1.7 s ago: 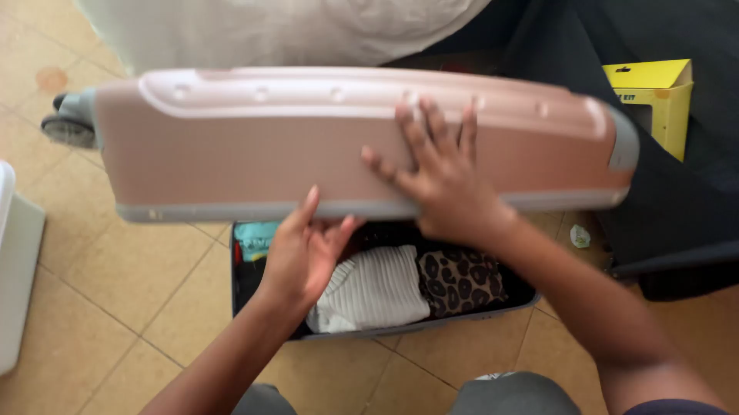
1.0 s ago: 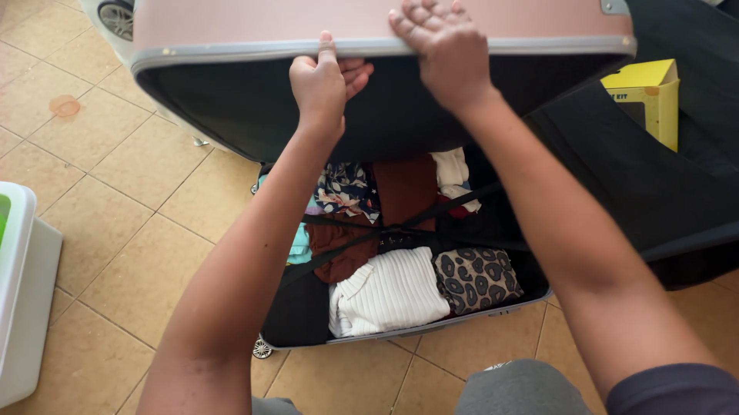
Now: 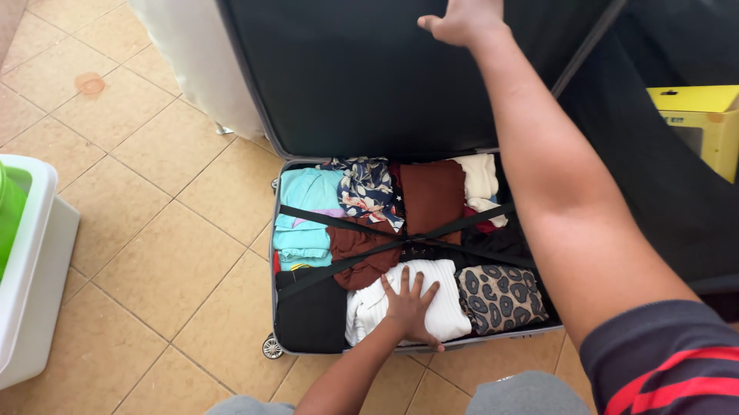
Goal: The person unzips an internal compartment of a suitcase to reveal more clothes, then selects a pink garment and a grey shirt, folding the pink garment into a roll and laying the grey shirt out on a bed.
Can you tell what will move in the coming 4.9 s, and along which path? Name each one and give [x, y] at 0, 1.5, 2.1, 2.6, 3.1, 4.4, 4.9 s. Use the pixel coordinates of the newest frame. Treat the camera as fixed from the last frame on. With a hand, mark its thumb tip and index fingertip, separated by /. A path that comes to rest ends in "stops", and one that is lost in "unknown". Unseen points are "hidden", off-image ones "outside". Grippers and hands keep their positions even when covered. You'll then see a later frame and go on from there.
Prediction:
pink hard-shell suitcase: [404, 161] [422, 153] [393, 134] [381, 138] [379, 180] [400, 165] [433, 168]
left hand: [439, 353]/[434, 282] outside outside outside outside/[278, 1] [269, 66]/[273, 46] [117, 69]/[120, 35]
right hand: [422, 23]/[455, 10] [432, 351]/[412, 298] [395, 306]/[416, 285] [388, 359]/[389, 316] [376, 397]/[391, 360] [290, 164]/[301, 164] [235, 44]/[255, 38]

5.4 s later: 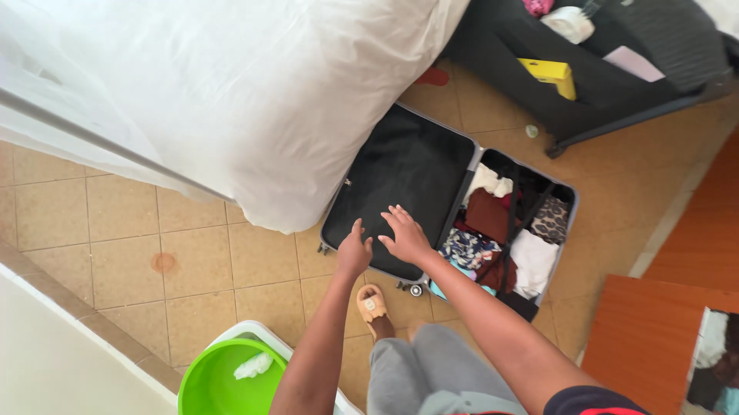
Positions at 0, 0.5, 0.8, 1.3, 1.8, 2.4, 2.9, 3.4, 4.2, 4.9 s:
black zippered divider flap: [402, 184] [402, 184] [402, 184] [402, 184] [402, 184] [402, 184] [402, 184] [402, 184] [426, 179] [426, 184]
left hand: [370, 240]/[357, 219] [348, 231]/[338, 212] [356, 215]/[356, 190] [357, 122]/[354, 98] [352, 140]/[349, 118] [338, 143]/[339, 121] [372, 154]/[381, 140] [379, 164]/[383, 165] [374, 174]/[375, 173] [391, 125]/[392, 125]
right hand: [382, 238]/[384, 213] [397, 237]/[400, 212] [395, 224]/[404, 201] [394, 164]/[406, 138] [406, 178]/[419, 155] [378, 161]/[394, 142] [394, 180]/[411, 172] [382, 181]/[389, 183] [370, 179]/[376, 183] [369, 178]/[369, 181]

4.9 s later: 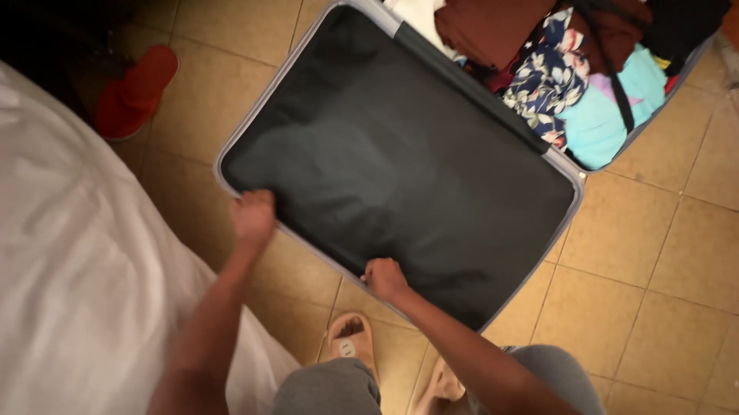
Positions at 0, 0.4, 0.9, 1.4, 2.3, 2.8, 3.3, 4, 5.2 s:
black zippered divider flap: [404, 167] [406, 172] [394, 172] [398, 167] [410, 162] [479, 97] [482, 30] [491, 37] outside
pink skirt: hidden hidden hidden hidden hidden [400, 113] [400, 113] [353, 78] [328, 44]
left hand: [265, 205]/[266, 201] [245, 117]/[251, 111] [359, 160]/[356, 161] [364, 267]/[356, 258] [368, 237]/[375, 224] [513, 19]/[523, 7] outside [334, 93]/[312, 68] [278, 37]/[317, 25]
right hand: [363, 277]/[368, 278] [363, 269]/[363, 261] [432, 302]/[428, 303] [462, 319]/[459, 319] [500, 290]/[503, 285] [566, 104]/[570, 115] [571, 26]/[559, 22] [520, 54]/[534, 39] [516, 71]/[513, 72]

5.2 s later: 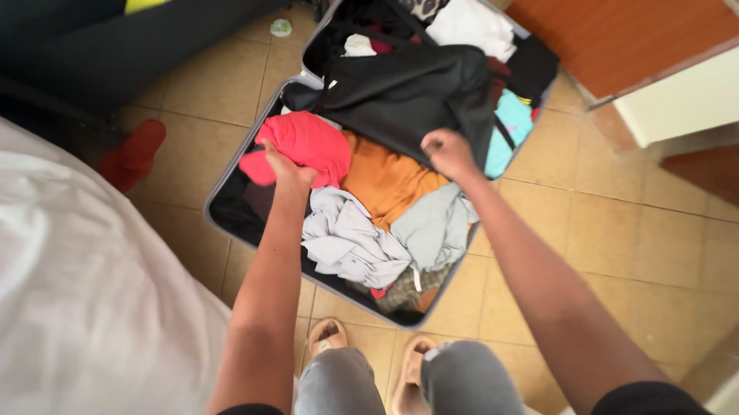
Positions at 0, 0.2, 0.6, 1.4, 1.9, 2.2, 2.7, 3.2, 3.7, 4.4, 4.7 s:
pink skirt: [300, 150] [317, 130] [405, 191] hidden hidden hidden hidden hidden hidden hidden hidden
left hand: [266, 139]/[292, 128] [270, 113]/[303, 102] [288, 191]/[330, 186] unknown
right hand: [428, 147]/[427, 147] [396, 171]/[398, 174] [495, 153]/[419, 158] [541, 84]/[460, 94] unknown

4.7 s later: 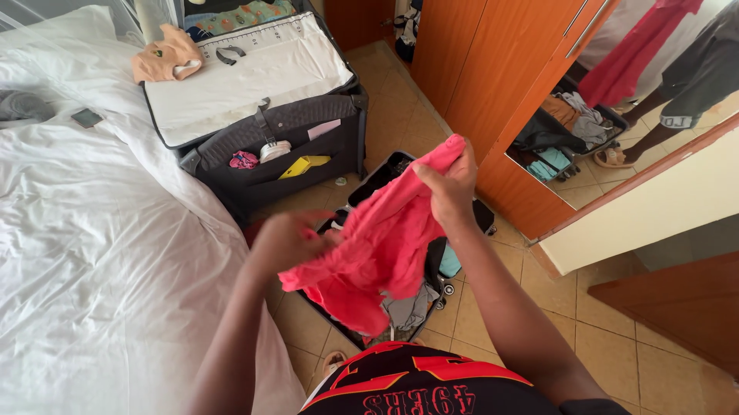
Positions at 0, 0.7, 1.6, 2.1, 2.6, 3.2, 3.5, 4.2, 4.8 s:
pink skirt: [375, 244] [369, 237] [363, 247] [355, 252] [345, 230] [379, 239] [342, 215] [336, 200] [344, 206]
left hand: [327, 232]/[319, 219] [296, 204]/[315, 194] [318, 216]/[322, 203] [374, 266]/[385, 259] [346, 225]/[356, 217] [305, 246]/[310, 240] [269, 218]/[256, 218] [219, 177]/[221, 177] [248, 184]/[229, 184]
right hand: [421, 166]/[442, 146] [414, 193]/[436, 176] [394, 219]/[369, 216] [410, 224]/[368, 209] [380, 267]/[362, 247] [399, 251]/[388, 243] [443, 217]/[443, 212] [441, 144]/[433, 134] [420, 154]/[443, 150]

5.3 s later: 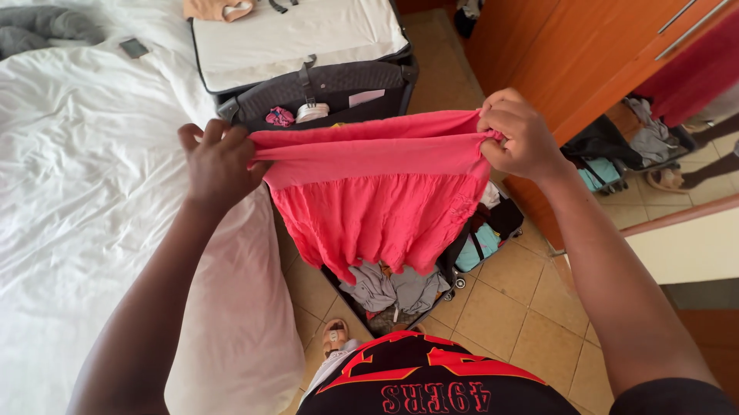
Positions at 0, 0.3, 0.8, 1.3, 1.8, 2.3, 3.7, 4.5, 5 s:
pink skirt: [372, 190] [378, 193] [377, 185] [385, 207] [432, 205] [456, 207] [462, 202] [493, 164] [438, 162]
left hand: [264, 161]/[245, 161] [254, 166]/[242, 158] [220, 170]/[222, 169] [243, 190]/[239, 162] [298, 262]/[301, 242] [317, 276]/[327, 249] [461, 215]/[458, 169] [463, 198]/[456, 171] [410, 160]/[376, 147]
right hand: [490, 136]/[487, 135] [508, 120]/[499, 124] [479, 107]/[495, 91] [507, 109]/[502, 77] [532, 101]/[524, 101] [514, 61]/[492, 71] [460, 149]/[442, 139] [471, 124]/[465, 118] [432, 104]/[414, 96]

